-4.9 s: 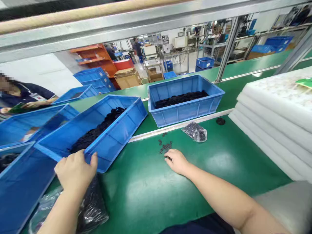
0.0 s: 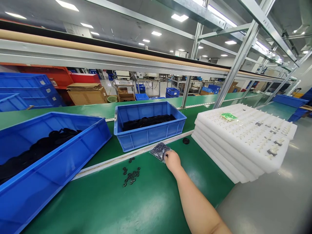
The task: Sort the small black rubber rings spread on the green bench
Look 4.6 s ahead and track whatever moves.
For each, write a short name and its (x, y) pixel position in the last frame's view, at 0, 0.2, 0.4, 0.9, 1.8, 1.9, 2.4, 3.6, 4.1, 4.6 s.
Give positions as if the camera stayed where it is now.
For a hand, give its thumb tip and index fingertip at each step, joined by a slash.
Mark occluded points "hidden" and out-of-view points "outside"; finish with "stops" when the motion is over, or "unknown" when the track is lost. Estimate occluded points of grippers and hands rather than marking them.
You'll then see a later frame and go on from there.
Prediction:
handful of black rubber rings: hidden (85, 212) (115, 195) (107, 197) (94, 199) (94, 199) (95, 200) (95, 196) stops
right hand: (167, 157)/(164, 157) (167, 156)/(164, 158) (169, 152)/(166, 153) (144, 183)/(142, 187) (147, 182)/(145, 184) (147, 182)/(145, 185) (140, 188)/(138, 190) (165, 157)/(165, 157) stops

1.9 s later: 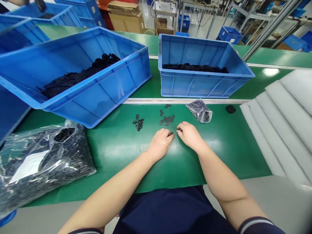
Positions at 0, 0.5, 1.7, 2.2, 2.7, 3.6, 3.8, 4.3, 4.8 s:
left hand: (173, 137)/(173, 139) (141, 125)/(138, 126) (167, 141)/(168, 143) (168, 141)/(171, 141) (150, 128)/(149, 122) (148, 127)/(149, 126) (149, 126)/(148, 127) (156, 132)/(156, 132) (163, 138)/(161, 139)
right hand: (178, 130)/(176, 131) (173, 131)/(170, 131) (201, 116)/(200, 116) (200, 117)/(201, 113) (202, 116)/(202, 115) (177, 128)/(175, 128) (170, 133)/(168, 133) (166, 138)/(164, 140) (173, 125)/(172, 124)

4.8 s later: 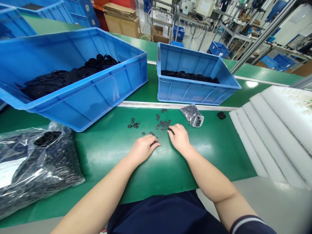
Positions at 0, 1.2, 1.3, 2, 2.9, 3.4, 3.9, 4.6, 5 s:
handful of black rubber rings: (134, 124) (134, 124) (134, 124) (134, 124) (134, 124) (134, 124) (134, 124) (134, 124) (139, 129)
left hand: (159, 143)/(157, 144) (152, 134)/(152, 135) (152, 134)/(152, 135) (146, 133)/(145, 136) (149, 141)/(147, 130) (149, 139)/(147, 131) (152, 143)/(147, 128) (153, 142)/(147, 126) (149, 135)/(145, 127)
right hand: (169, 130)/(168, 129) (177, 132)/(174, 132) (171, 136)/(168, 137) (174, 138)/(171, 135) (163, 138)/(161, 138) (156, 138)/(154, 140) (166, 134)/(162, 133) (171, 133)/(169, 133) (162, 138)/(160, 139)

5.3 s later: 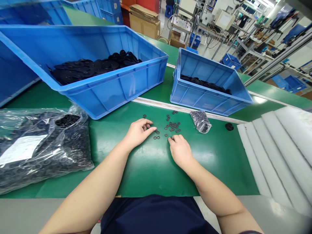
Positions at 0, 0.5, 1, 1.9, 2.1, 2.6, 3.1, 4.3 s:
handful of black rubber rings: (147, 126) (142, 122) (145, 122) (146, 121) (148, 124) hidden hidden (150, 126)
left hand: (157, 129)/(154, 125) (145, 119)/(144, 121) (156, 133)/(158, 131) (145, 122)/(146, 117) (148, 125)/(150, 122) (163, 135)/(162, 126) (163, 136)/(162, 127) (171, 133)/(168, 122)
right hand: (171, 143)/(168, 140) (166, 145)/(166, 135) (194, 130)/(193, 126) (199, 128)/(202, 123) (198, 126)/(201, 121) (200, 127)/(199, 125) (200, 128)/(197, 127) (193, 134)/(192, 134)

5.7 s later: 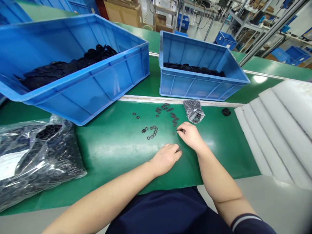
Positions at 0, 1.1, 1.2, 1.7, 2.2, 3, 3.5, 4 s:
left hand: (180, 155)/(179, 155) (158, 134)/(159, 135) (156, 134)/(157, 135) (155, 134)/(155, 134) (160, 142)/(158, 143) (161, 145)/(160, 142) (166, 132)/(170, 122) (144, 129)/(144, 130)
right hand: (179, 131)/(176, 132) (172, 133)/(170, 133) (171, 134)/(169, 135) (165, 139)/(164, 139) (162, 140)/(162, 142) (178, 129)/(176, 129) (174, 132)/(171, 132) (159, 131)/(157, 131)

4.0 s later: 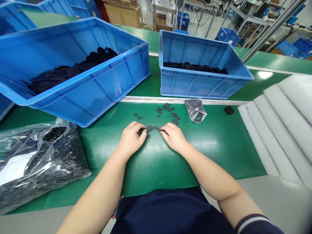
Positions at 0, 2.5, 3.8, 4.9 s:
right hand: (161, 132)/(159, 131) (162, 132)/(167, 132) (195, 114)/(196, 113) (171, 138)/(169, 135)

